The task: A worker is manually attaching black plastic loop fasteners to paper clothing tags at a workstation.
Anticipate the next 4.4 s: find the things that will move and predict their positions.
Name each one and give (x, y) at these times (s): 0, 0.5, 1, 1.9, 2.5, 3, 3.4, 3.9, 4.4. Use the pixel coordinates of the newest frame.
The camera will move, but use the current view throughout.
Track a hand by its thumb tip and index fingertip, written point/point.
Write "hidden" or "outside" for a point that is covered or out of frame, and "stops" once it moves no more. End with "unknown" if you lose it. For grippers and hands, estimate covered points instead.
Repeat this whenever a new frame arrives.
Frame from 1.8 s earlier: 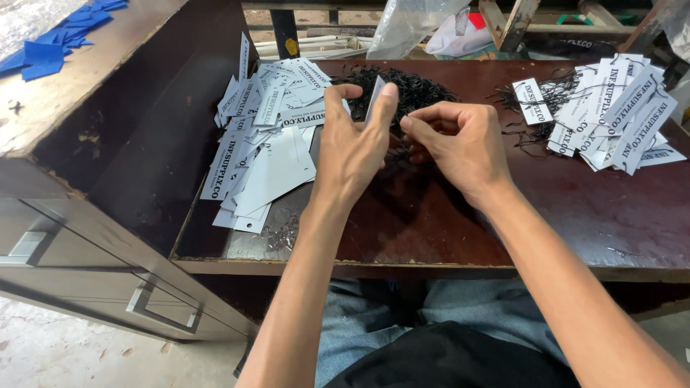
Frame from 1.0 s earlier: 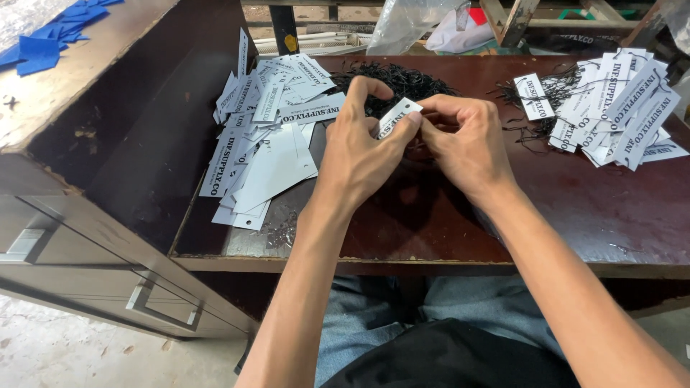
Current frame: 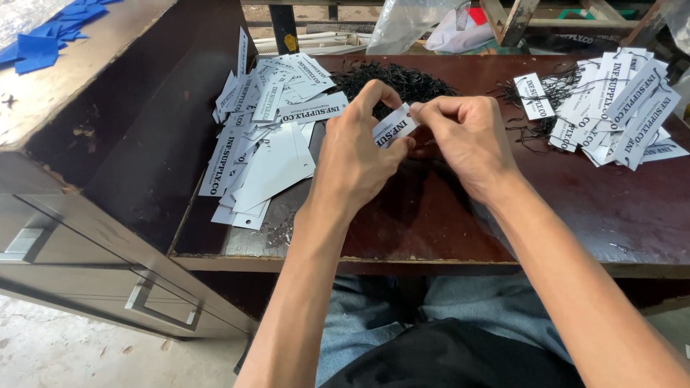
white printed paper tag: (390, 128) (385, 116) (368, 122) (335, 124) (364, 104) (409, 85) (612, 63) (584, 87) (565, 90)
black plastic loop fastener: (411, 110) (415, 100) (416, 99) (341, 86) (334, 78) (375, 65) (607, 42) (597, 65) (593, 67)
left hand: (408, 146)/(396, 111) (404, 125)/(382, 107) (370, 121)/(362, 106) (333, 108)/(331, 107) (356, 96)/(352, 98) (370, 98)/(358, 105) (361, 103)/(361, 128) (354, 100)/(362, 131) (366, 122)/(369, 152)
right hand: (414, 107)/(400, 120) (430, 92)/(421, 100) (456, 83)/(443, 91) (481, 89)/(470, 98) (404, 137)/(399, 138) (444, 109)/(442, 112) (615, 88)/(623, 98) (606, 113)/(603, 111) (514, 94)/(508, 95)

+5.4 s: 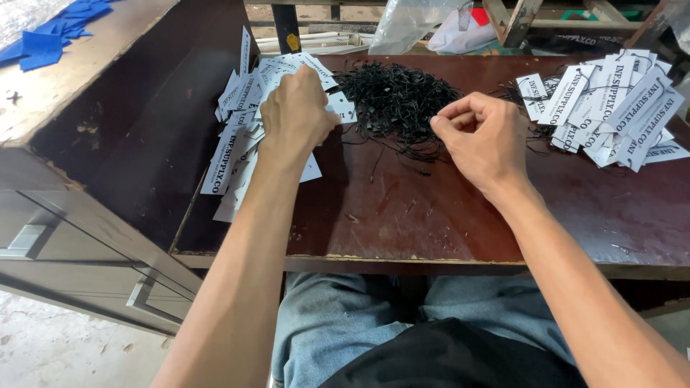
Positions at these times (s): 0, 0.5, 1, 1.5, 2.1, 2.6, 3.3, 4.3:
white printed paper tag: (330, 111) (328, 106) (338, 96) (378, 101) (330, 77) (321, 69) (399, 125) (391, 148)
black plastic loop fastener: (378, 162) (378, 162) (379, 153) (398, 113) (430, 145) (451, 132) (464, 106) (420, 125)
left hand: (319, 123)/(314, 108) (316, 94)/(316, 94) (328, 86)/(317, 99) (374, 85)/(384, 99) (322, 62)/(330, 60) (313, 55)/(321, 51) (400, 100)/(407, 118) (404, 132)/(400, 112)
right hand: (435, 119)/(437, 123) (392, 147)/(391, 145) (381, 141)/(379, 146) (395, 112)/(392, 114) (433, 149)/(430, 143) (459, 133)/(449, 128) (464, 101)/(463, 91) (419, 133)/(420, 116)

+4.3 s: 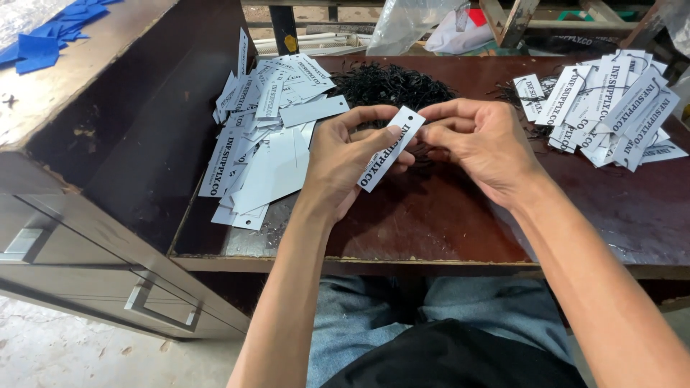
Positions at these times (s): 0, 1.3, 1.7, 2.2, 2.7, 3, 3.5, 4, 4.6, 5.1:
white printed paper tag: (389, 150) (391, 149) (392, 158) (391, 155) (385, 141) (370, 136) (347, 132) (329, 116) (393, 94) (615, 57)
black plastic loop fastener: (418, 126) (418, 124) (413, 126) (415, 123) (417, 119) (416, 114) (422, 106) (353, 95) (404, 65) (640, 30)
left hand: (402, 133)/(398, 114) (400, 138)/(399, 119) (403, 143)/(410, 135) (403, 138)/(403, 133) (390, 127)/(393, 131) (375, 122)/(379, 126) (356, 112)/(359, 123) (334, 102)/(335, 112) (388, 79)/(395, 95) (356, 102)/(362, 110)
right hand: (417, 135)/(417, 117) (424, 130)/(426, 106) (408, 134)/(410, 116) (415, 125)/(413, 113) (424, 116)/(423, 120) (432, 114)/(432, 118) (481, 100)/(476, 101) (503, 94)/(501, 101) (379, 127)/(386, 149) (586, 82)/(593, 85)

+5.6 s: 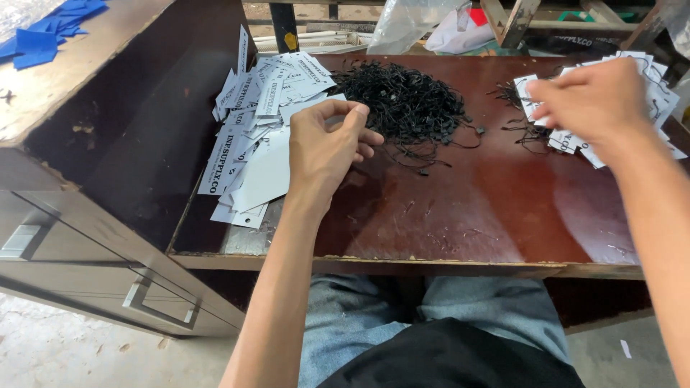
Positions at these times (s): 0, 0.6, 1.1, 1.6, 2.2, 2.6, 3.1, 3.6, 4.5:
white printed paper tag: (609, 75) (596, 111) stops
white printed paper tag: (302, 106) (302, 106) (319, 109) (325, 108) (350, 111) (361, 126) (344, 106) (285, 104) (362, 142)
black plastic loop fastener: hidden hidden hidden (379, 137) (420, 76) (405, 62) (404, 69) (387, 88) (417, 88)
left hand: (362, 107)/(371, 119) (350, 110)/(360, 119) (338, 110)/(343, 109) (329, 108)/(325, 107) (347, 90)/(349, 94) (399, 74)/(398, 77) (390, 62)/(389, 56) (317, 67)/(321, 65) (370, 105)/(373, 114)
right hand: (529, 89)/(533, 103) (381, 118)/(383, 120) (371, 132)/(373, 129) (381, 130)/(380, 140) (423, 68)/(419, 59) (407, 49)/(412, 41) (414, 77)/(416, 65) (450, 106)/(453, 97) (419, 86)/(423, 90)

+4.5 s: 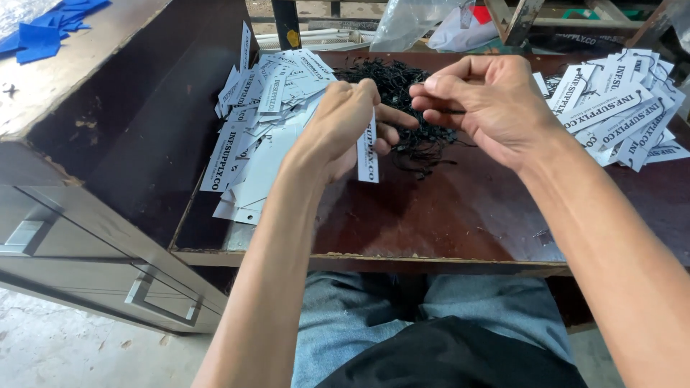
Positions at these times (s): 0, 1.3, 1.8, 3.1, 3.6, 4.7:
white printed paper tag: (368, 140) (378, 132) (384, 130) (390, 129) (388, 135) (380, 133)
black plastic loop fastener: (422, 86) (418, 93) (416, 95) (414, 91) (407, 99) (393, 96)
left hand: (374, 103)/(377, 112) (397, 104)/(384, 104) (409, 88)/(410, 101) (406, 90)/(395, 87) (411, 107)/(403, 95) (401, 106)/(401, 112)
right hand: (423, 83)/(427, 88) (418, 91)/(432, 91) (417, 101)/(418, 91) (421, 92)/(408, 104) (399, 96)/(397, 116) (391, 96)/(391, 92)

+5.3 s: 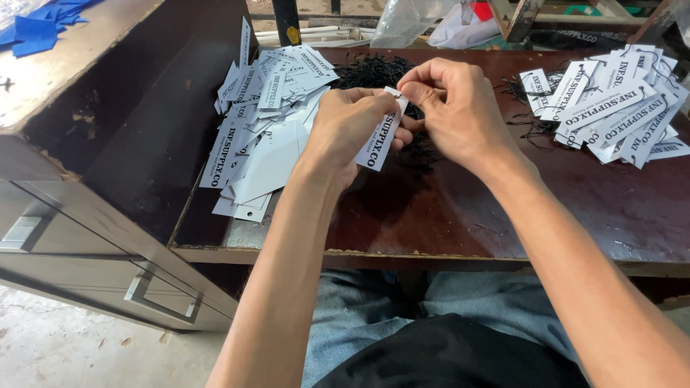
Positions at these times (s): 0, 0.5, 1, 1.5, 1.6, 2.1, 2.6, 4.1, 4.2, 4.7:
white printed paper tag: (381, 129) (371, 124) (349, 117) (326, 112) (323, 112) (327, 105) (381, 97) (622, 78) stops
black plastic loop fastener: (399, 94) (403, 92) (407, 81) (418, 78) (346, 74) (342, 66) (377, 61) (646, 48) (641, 52) (641, 52)
left hand: (398, 109)/(401, 105) (382, 92)/(384, 105) (360, 96)/(364, 103) (337, 93)/(339, 97) (335, 94)/(333, 96) (333, 86)/(333, 85) (380, 76)/(361, 84) (359, 97)/(355, 114) (354, 99)/(351, 116) (299, 90)/(296, 84)
right hand: (402, 86)/(399, 92) (418, 83)/(419, 77) (450, 70)/(450, 66) (487, 62)/(488, 58) (491, 64)/(491, 61) (472, 102)/(471, 93) (396, 127)/(393, 139) (637, 84)/(650, 105) (640, 83)/(653, 104) (490, 101)/(491, 115)

